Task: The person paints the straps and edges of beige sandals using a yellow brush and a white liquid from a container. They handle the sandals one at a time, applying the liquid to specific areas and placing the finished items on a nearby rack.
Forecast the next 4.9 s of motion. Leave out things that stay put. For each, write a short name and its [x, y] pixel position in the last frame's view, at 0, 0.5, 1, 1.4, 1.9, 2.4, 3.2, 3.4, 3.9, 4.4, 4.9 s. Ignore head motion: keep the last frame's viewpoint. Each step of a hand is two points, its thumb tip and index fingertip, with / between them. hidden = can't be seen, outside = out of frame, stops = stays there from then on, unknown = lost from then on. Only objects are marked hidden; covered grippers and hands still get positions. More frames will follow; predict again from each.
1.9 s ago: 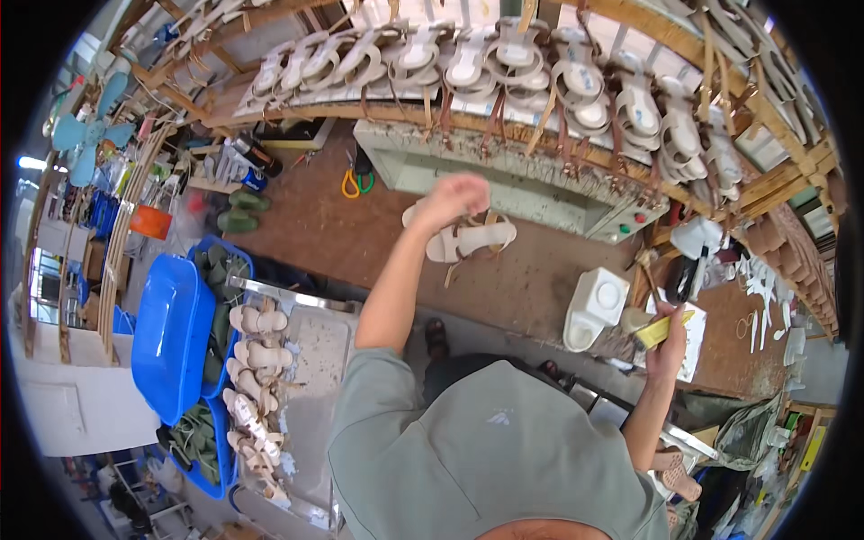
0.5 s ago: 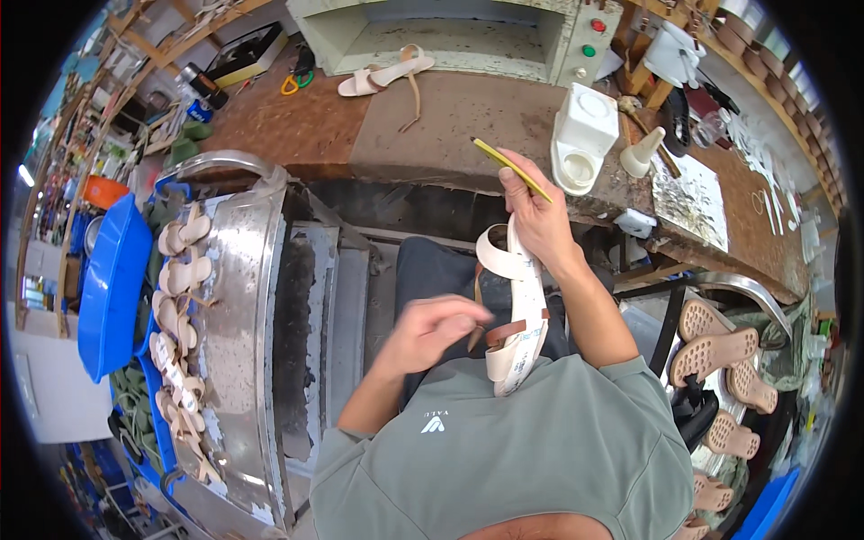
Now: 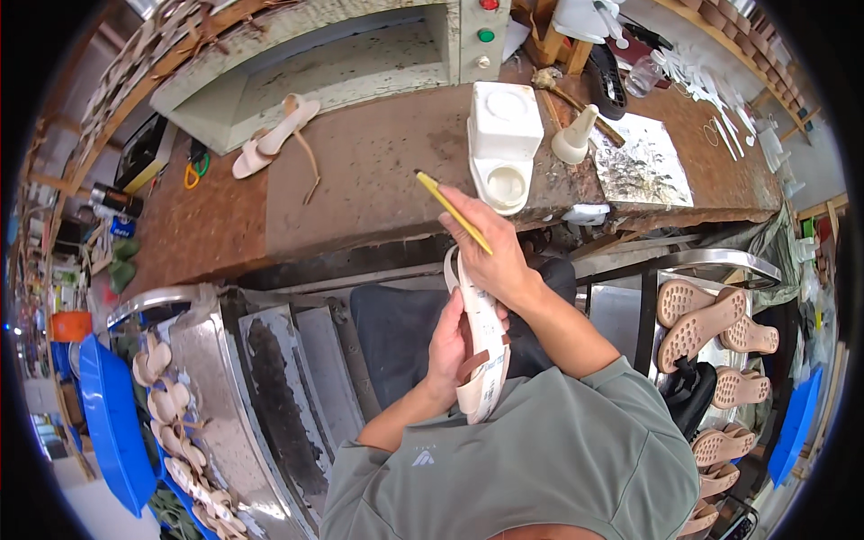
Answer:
yellow brush: [454, 212] [534, 190] [540, 193] [524, 205] [543, 280] [539, 282] [570, 332] [575, 344] [576, 331] [578, 320] [574, 293]
beige sandal with printed sole: [479, 335] [436, 298] [448, 287] [469, 290] [481, 305] [477, 300] [484, 296] [487, 295] [477, 301] [479, 310] [430, 286]
left hand: [455, 293]/[493, 294] [411, 244]/[443, 237] [421, 224]/[450, 215] [423, 232]/[470, 229] [425, 266]/[475, 243] [426, 267]/[464, 239] [437, 258]/[470, 228] [438, 259]/[474, 230] [428, 278]/[459, 240] [428, 290]/[461, 246] [383, 269]/[411, 221]
right hand: [447, 219]/[446, 188] [525, 191]/[524, 186] [531, 191]/[528, 191] [512, 217]/[510, 202] [538, 294]/[538, 274] [532, 297]/[535, 275] [556, 345]/[564, 322] [564, 359]/[567, 334] [567, 340]/[567, 323] [563, 331]/[576, 312] [562, 306]/[562, 278]

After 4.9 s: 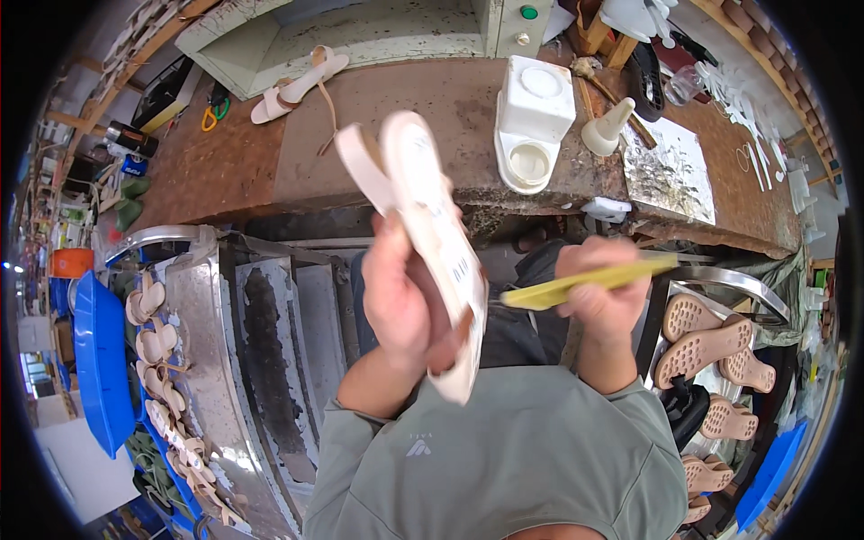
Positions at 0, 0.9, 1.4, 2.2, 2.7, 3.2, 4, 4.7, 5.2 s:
yellow brush: [587, 282] [584, 221] [558, 381] [554, 174] [569, 171] [550, 250] [596, 275] [605, 308] [624, 253]
beige sandal with printed sole: [435, 254] [363, 264] [348, 285] [383, 205] [415, 181] [430, 199] [447, 223] [386, 214] [424, 212]
left hand: [384, 220]/[423, 176] [447, 319]/[447, 307] [467, 322]/[461, 298] [404, 241]/[411, 209] [428, 212]/[447, 203] [434, 240]/[461, 203] [459, 293]/[482, 230] [444, 286]/[422, 209] [419, 259]/[435, 192]
right hand: [573, 294]/[577, 264] [585, 181]/[558, 213] [534, 390]/[544, 369] [544, 175]/[544, 169] [565, 164]/[559, 167] [536, 261]/[540, 237] [588, 296]/[583, 271] [577, 347]/[589, 319] [643, 245]/[618, 241]

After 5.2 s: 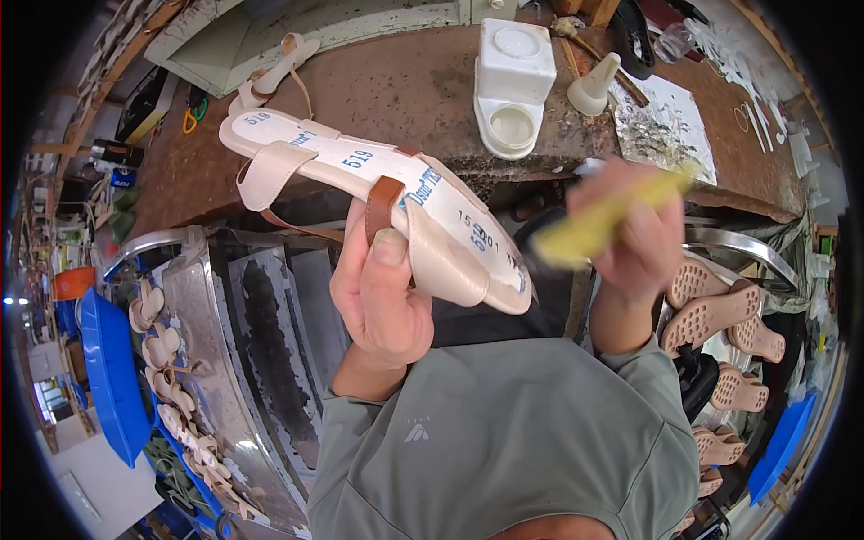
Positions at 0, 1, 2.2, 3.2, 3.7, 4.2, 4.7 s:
yellow brush: [610, 216] [521, 178] [493, 389] [642, 274] [507, 440] [602, 390] [555, 190]
beige sandal with printed sole: [378, 189] [401, 259] [373, 260] [408, 244] [388, 261] [368, 250] [380, 242]
left hand: [372, 240]/[393, 166] [322, 267]/[370, 256] [427, 303]/[384, 266] [414, 295]/[385, 267] [439, 305]/[387, 266] [391, 283]/[364, 256] [368, 328]/[323, 273]
right hand: [631, 206]/[602, 203] [493, 134]/[485, 166] [475, 370]/[467, 372] [633, 335]/[631, 270] [495, 437]/[486, 430] [628, 423]/[602, 374] [531, 151]/[515, 169]

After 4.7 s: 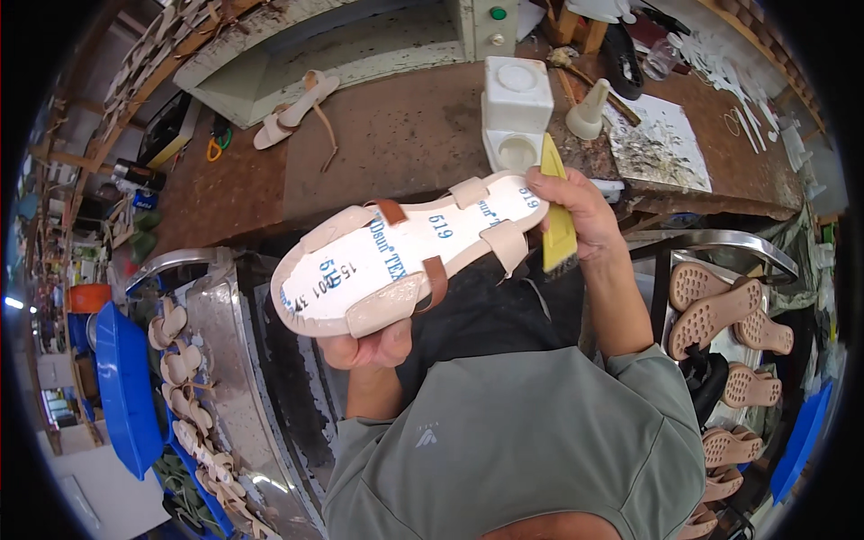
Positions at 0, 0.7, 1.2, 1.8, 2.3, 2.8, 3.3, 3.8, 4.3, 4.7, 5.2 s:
yellow brush: [556, 205] [630, 201] [538, 317] [544, 367] [505, 397] [598, 345] [493, 244] [494, 241] [568, 158] [540, 164] [538, 159]
beige sandal with printed sole: [412, 251] [413, 268] [427, 268] [412, 268] [394, 269] [386, 256] [326, 258] [343, 203] [389, 214] [426, 205] [449, 184]
left hand: [403, 322]/[364, 275] [418, 304]/[391, 278] [428, 301]/[401, 274] [433, 295]/[419, 266] [443, 290]/[426, 254] [415, 285]/[394, 253] [307, 286]/[261, 256] [409, 262]/[379, 197] [390, 244]/[405, 235] [422, 234]/[435, 239] [455, 224]/[468, 243]
right hand: [534, 173]/[522, 190] [647, 150]/[601, 151] [532, 362]/[534, 337] [546, 396]/[543, 377] [495, 413]/[488, 395] [612, 372]/[608, 337] [464, 230]/[456, 245] [469, 215]/[467, 236] [560, 158]/[555, 149] [528, 166]/[527, 161] [531, 159]/[527, 154]

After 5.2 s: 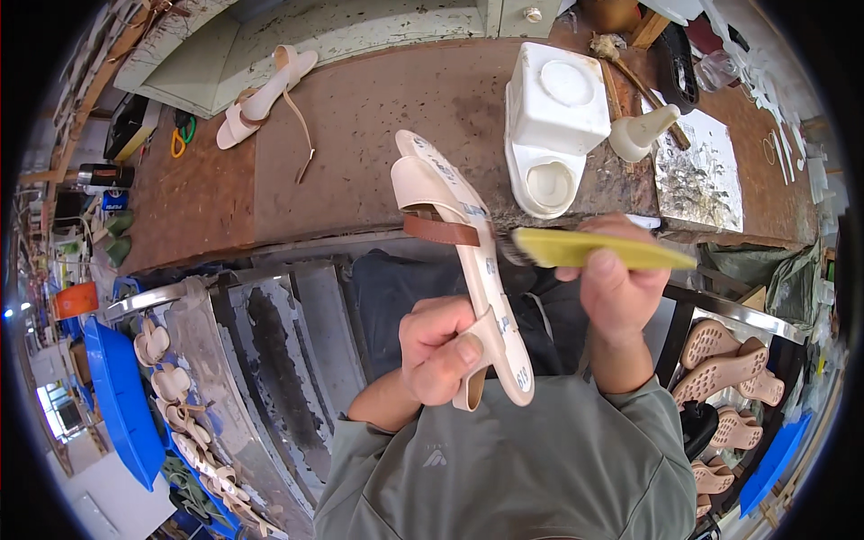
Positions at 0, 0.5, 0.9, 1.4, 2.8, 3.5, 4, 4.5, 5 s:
yellow brush: [597, 251] [585, 349] [599, 405] [600, 443] [605, 457] [544, 488] [584, 391] [484, 395] [425, 252]
beige sandal with printed sole: [466, 263] [475, 300] [482, 320] [477, 324] [468, 369] [413, 352] [342, 327] [322, 230] [260, 98]
left hand: [474, 343]/[485, 344] [491, 428]/[494, 416] [500, 457]/[505, 441] [490, 462]/[495, 442] [487, 521]/[471, 504] [394, 507]/[418, 485] [337, 448]/[378, 425] [320, 428]/[293, 421] [280, 250]/[292, 233]
right hand: [589, 252]/[582, 236] [568, 357]/[579, 337] [579, 410]/[591, 395] [576, 451]/[589, 436] [584, 458]/[598, 450] [520, 491]/[518, 486] [568, 400]/[566, 370] [444, 382]/[445, 382] [376, 255]/[388, 256]

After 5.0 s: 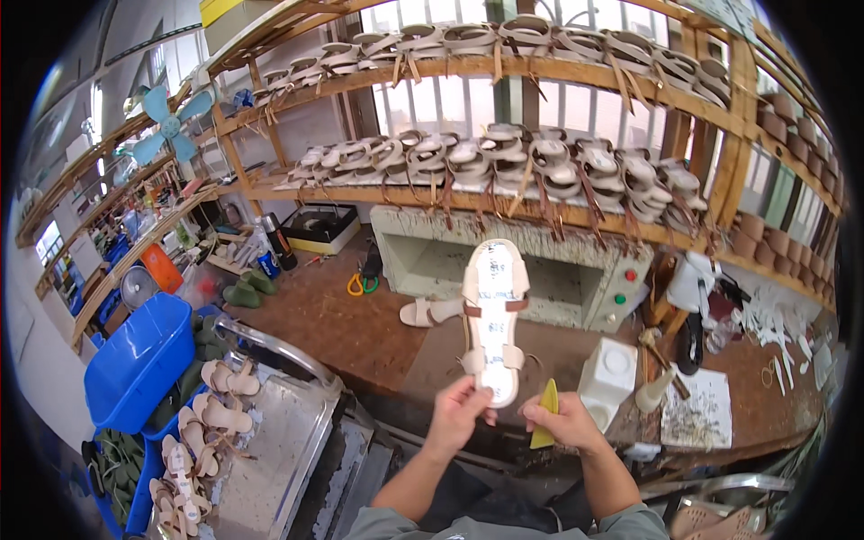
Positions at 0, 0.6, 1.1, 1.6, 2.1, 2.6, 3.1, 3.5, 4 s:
yellow brush: [545, 416] [652, 338] [657, 354] [634, 378] [532, 438] [577, 432] [609, 429] [615, 427] [602, 448]
beige sandal with printed sole: [494, 321] [461, 157] [428, 159] [428, 159] hidden hidden hidden hidden hidden
beige sandal with brown strap: [432, 312] [432, 312] [447, 309] [449, 352] [511, 528] [526, 517] [521, 480] [534, 468] [550, 474]
left hand: [489, 390]/[495, 386] [448, 138]/[449, 142] [439, 309]/[438, 306] [451, 352]/[445, 354] [487, 528]/[496, 535] [527, 491]/[550, 491] [523, 443]/[540, 442] [534, 430]/[550, 426] [541, 437]/[569, 440]
right hand: [528, 409]/[524, 416] [641, 322]/[634, 333] [674, 320]/[653, 334] [647, 385]/[630, 377] [524, 448]/[527, 424] [575, 437]/[573, 423] [604, 428]/[603, 424] [611, 427]/[608, 428] [599, 452]/[601, 441]

